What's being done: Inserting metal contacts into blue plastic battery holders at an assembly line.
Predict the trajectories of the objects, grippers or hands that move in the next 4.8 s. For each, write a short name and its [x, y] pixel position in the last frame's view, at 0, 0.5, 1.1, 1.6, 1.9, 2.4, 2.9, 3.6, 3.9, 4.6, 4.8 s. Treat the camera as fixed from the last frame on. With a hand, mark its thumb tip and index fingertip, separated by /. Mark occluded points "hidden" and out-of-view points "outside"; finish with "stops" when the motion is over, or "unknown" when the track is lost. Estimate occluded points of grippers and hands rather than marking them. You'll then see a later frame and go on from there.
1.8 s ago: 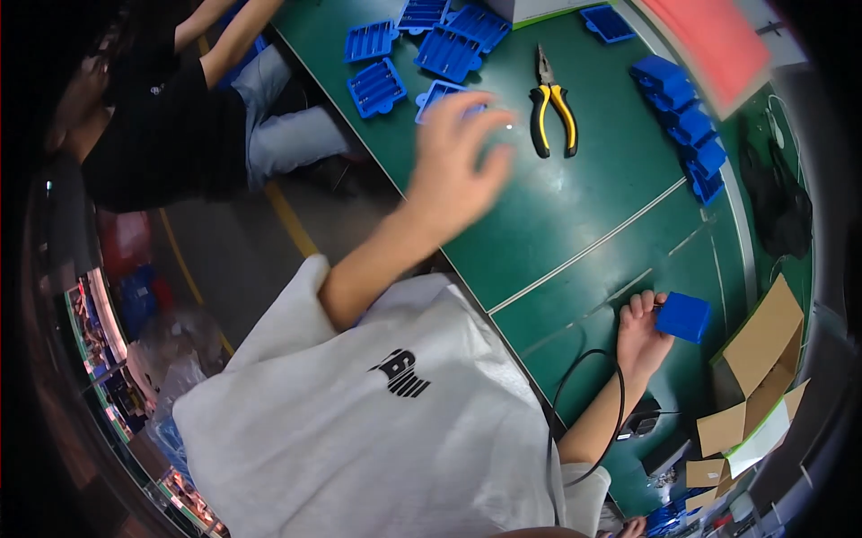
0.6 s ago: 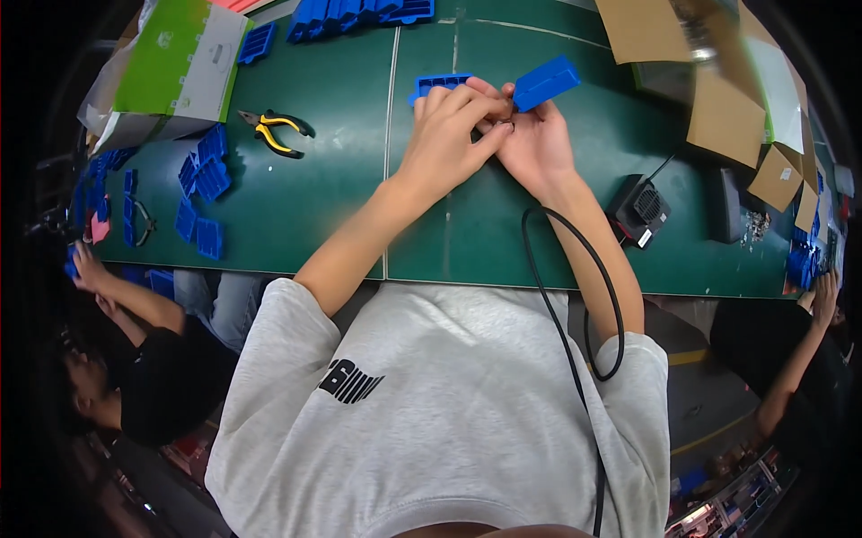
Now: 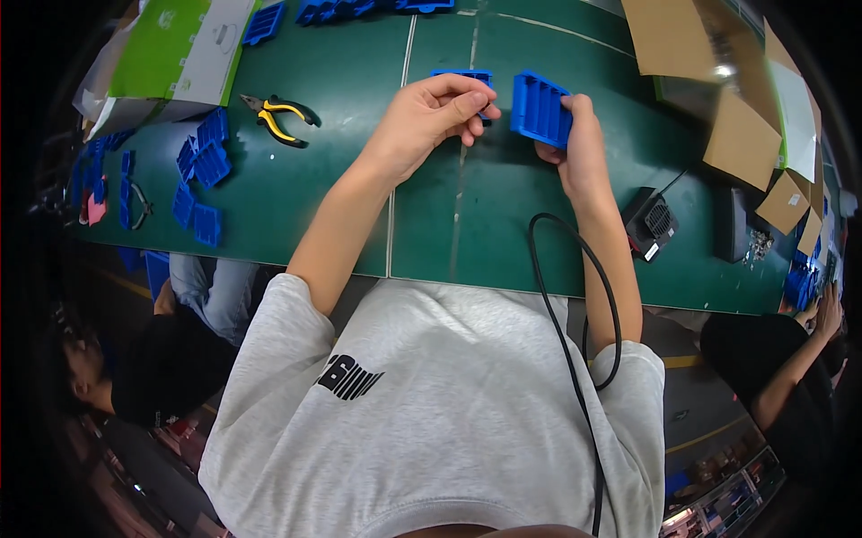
blue plastic battery holder: [541, 109] [509, 121] [486, 139] [489, 138] [487, 139] [484, 136] [481, 135] [496, 141] [502, 142] [529, 98] [522, 100]
metal spring contact: [495, 98] [465, 78] [500, 107] [503, 113] [503, 116] [496, 110] [494, 113] hidden hidden hidden hidden
left hand: [479, 94]/[492, 93] [455, 75]/[471, 65] [487, 101]/[493, 93] [493, 107]/[497, 101] [489, 114]/[494, 105] [483, 109]/[485, 99] [481, 111]/[485, 102] [501, 125]/[502, 104] [503, 126]/[506, 107] [496, 136]/[493, 117] [493, 132]/[489, 120]
right hand: [566, 94]/[554, 110] [535, 92]/[526, 121] [492, 125]/[494, 153] [491, 125]/[496, 151] [491, 132]/[494, 153] [489, 127]/[491, 151] [491, 130]/[483, 144] [518, 112]/[503, 118] [520, 113]/[505, 119] [553, 95]/[501, 80] [548, 95]/[494, 82]

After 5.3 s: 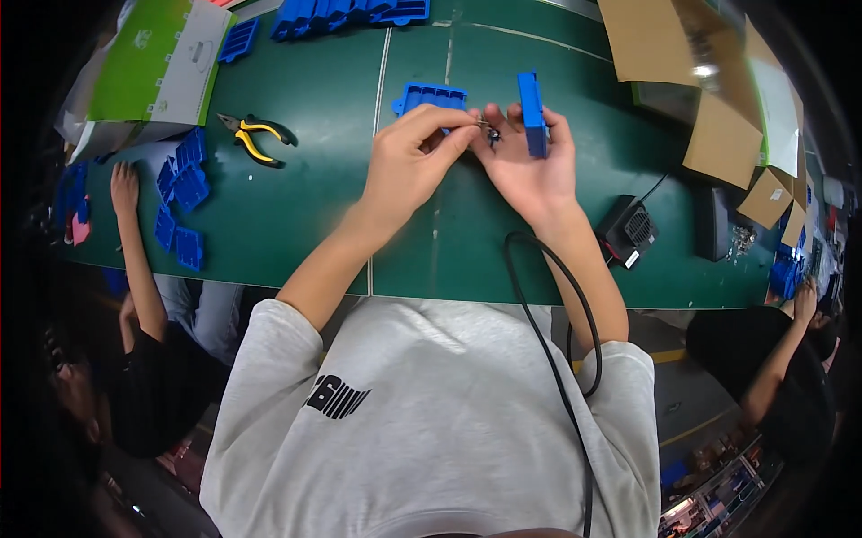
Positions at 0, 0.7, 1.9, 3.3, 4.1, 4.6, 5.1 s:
blue plastic battery holder: [533, 114] [514, 129] [474, 147] [474, 149] [486, 146] [486, 149] [526, 111]
left hand: [469, 134]/[471, 120] [463, 114]/[474, 110] [460, 122]/[463, 112] [464, 131]/[466, 115] [475, 135]/[473, 116] [475, 136]/[473, 117] [467, 130]/[465, 117]
right hand: [545, 105]/[517, 112] [550, 105]/[505, 101] [498, 116]/[478, 129] [484, 118]/[471, 126] [485, 130]/[493, 122] [490, 129]/[494, 123] [550, 97]/[503, 89]

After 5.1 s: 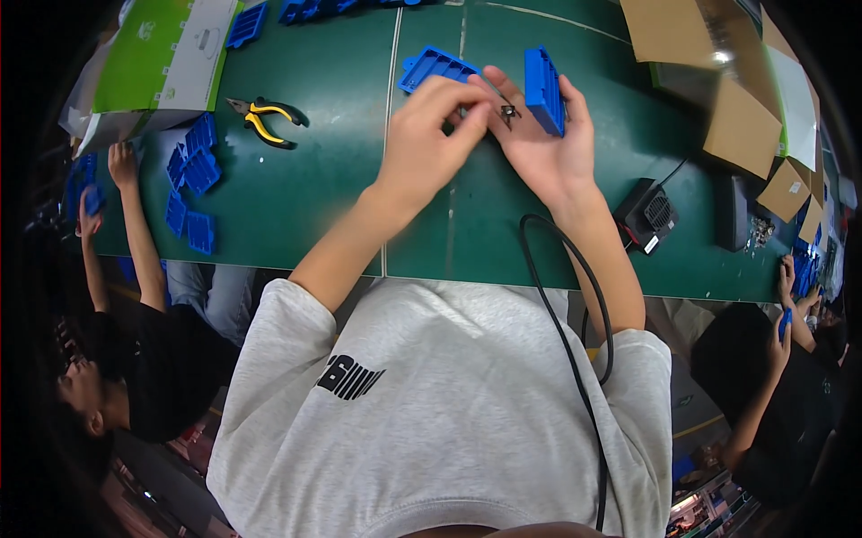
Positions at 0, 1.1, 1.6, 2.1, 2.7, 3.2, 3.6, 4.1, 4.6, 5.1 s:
blue plastic battery holder: [544, 90] [531, 99] [506, 129] [504, 114] [498, 107] [493, 102] [487, 96] [481, 102] [485, 106] [520, 104]
metal spring contact: hidden [542, 76] [522, 83] [503, 90] hidden hidden hidden hidden hidden hidden
metal spring contact: [509, 112] [485, 91] [475, 85] [477, 83] [469, 81] [462, 79] [454, 74] hidden hidden hidden
left hand: [483, 108]/[481, 95] [475, 90]/[482, 85] [465, 88]/[469, 84] [465, 87]/[465, 77] [468, 81]/[462, 73] [454, 72]/[470, 60] [449, 72]/[467, 71] [444, 77]/[459, 80] [453, 75]/[464, 71] [254, 134]/[259, 135]
right hand: [568, 76]/[520, 67] [565, 76]/[519, 76] [530, 102]/[505, 96] [529, 83]/[503, 102] [500, 103]/[507, 94] [489, 118]/[503, 82] [499, 109]/[501, 75] [487, 120]/[487, 81] [471, 128]/[489, 90] [526, 94]/[505, 71]

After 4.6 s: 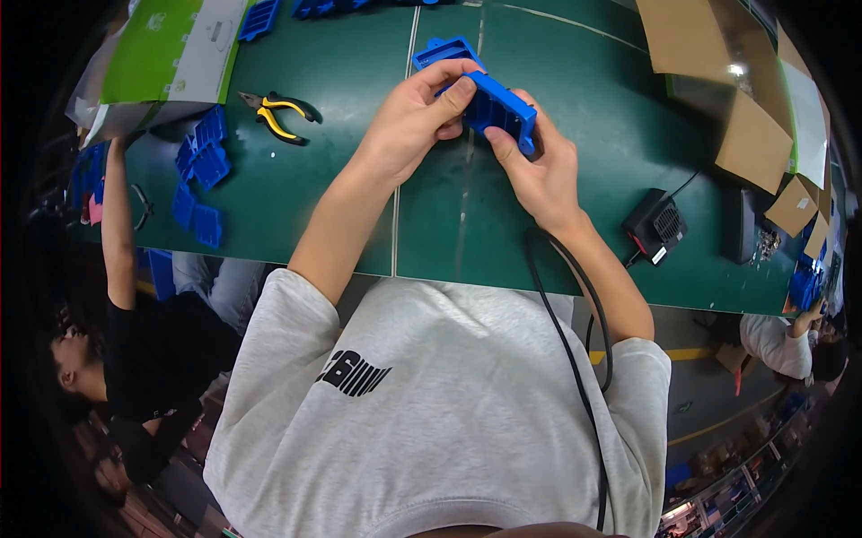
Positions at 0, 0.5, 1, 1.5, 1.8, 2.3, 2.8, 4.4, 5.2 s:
blue plastic battery holder: [500, 112] [534, 111] [511, 118] [510, 112] [515, 115] [543, 128] [563, 106] [522, 112] [505, 107]
left hand: [469, 80]/[480, 75] [264, 130]/[269, 131] [199, 206]/[187, 190] unknown
right hand: [485, 133]/[503, 95] [541, 101]/[520, 76] [522, 100]/[492, 91] [520, 97]/[485, 91] [529, 99]/[494, 91] [595, 94]/[524, 94] [586, 73]/[541, 83] [561, 77]/[495, 82] [539, 73]/[476, 87]

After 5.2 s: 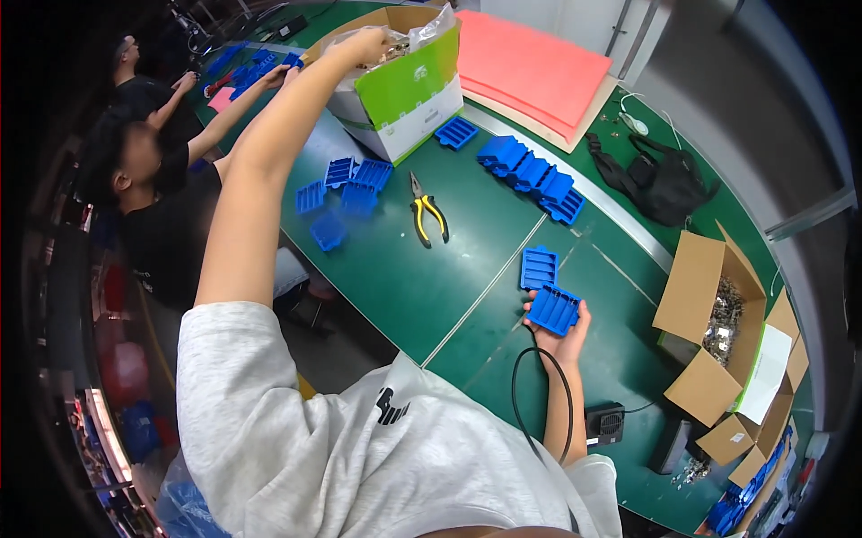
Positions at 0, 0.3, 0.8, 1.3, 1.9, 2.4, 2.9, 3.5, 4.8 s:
left hand: [393, 58]/[390, 55] [385, 51]/[376, 59] [492, 233]/[493, 241] [389, 32]/[397, 35] [378, 59]/[390, 48] [401, 49]/[409, 42] [379, 60]/[382, 57] [378, 72]/[384, 70] [481, 258]/[475, 257]

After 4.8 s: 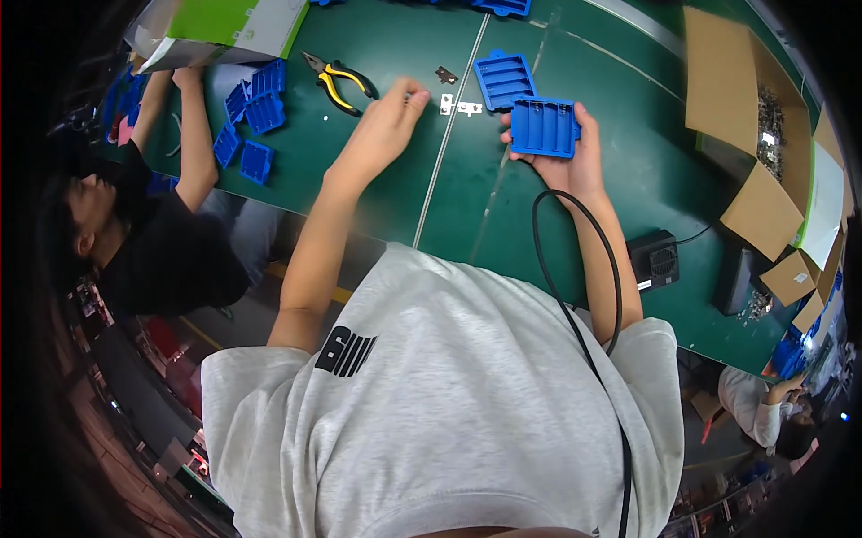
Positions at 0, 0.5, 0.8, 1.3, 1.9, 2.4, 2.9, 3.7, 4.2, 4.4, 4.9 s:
blue plastic battery holder: [543, 128] [544, 126] [548, 132] [533, 149] [537, 119] [539, 128] [538, 127] [539, 144] [537, 139] [532, 142] [529, 145]
metal contact plate: [469, 108] [476, 110] [468, 108] [522, 128] [489, 90] [515, 94] [528, 105] [525, 115] [523, 122] stops
left hand: [427, 97]/[423, 98] [466, 107]/[484, 105] [472, 110]/[472, 102] [519, 130]/[524, 120] [495, 97]/[495, 85] [504, 94]/[509, 85] [516, 102]/[520, 93] [519, 123]/[522, 115] [513, 129]/[513, 112] [504, 126]/[502, 112] [501, 126]/[506, 116]
right hand: [583, 101]/[516, 105] [601, 106]/[528, 98] [613, 108]/[523, 111] [576, 98]/[508, 134] [548, 109]/[524, 96] [574, 106]/[517, 109] [573, 105]/[519, 109] [526, 132]/[532, 123] [524, 137]/[532, 119] [542, 132]/[530, 112] [563, 116]/[524, 108]

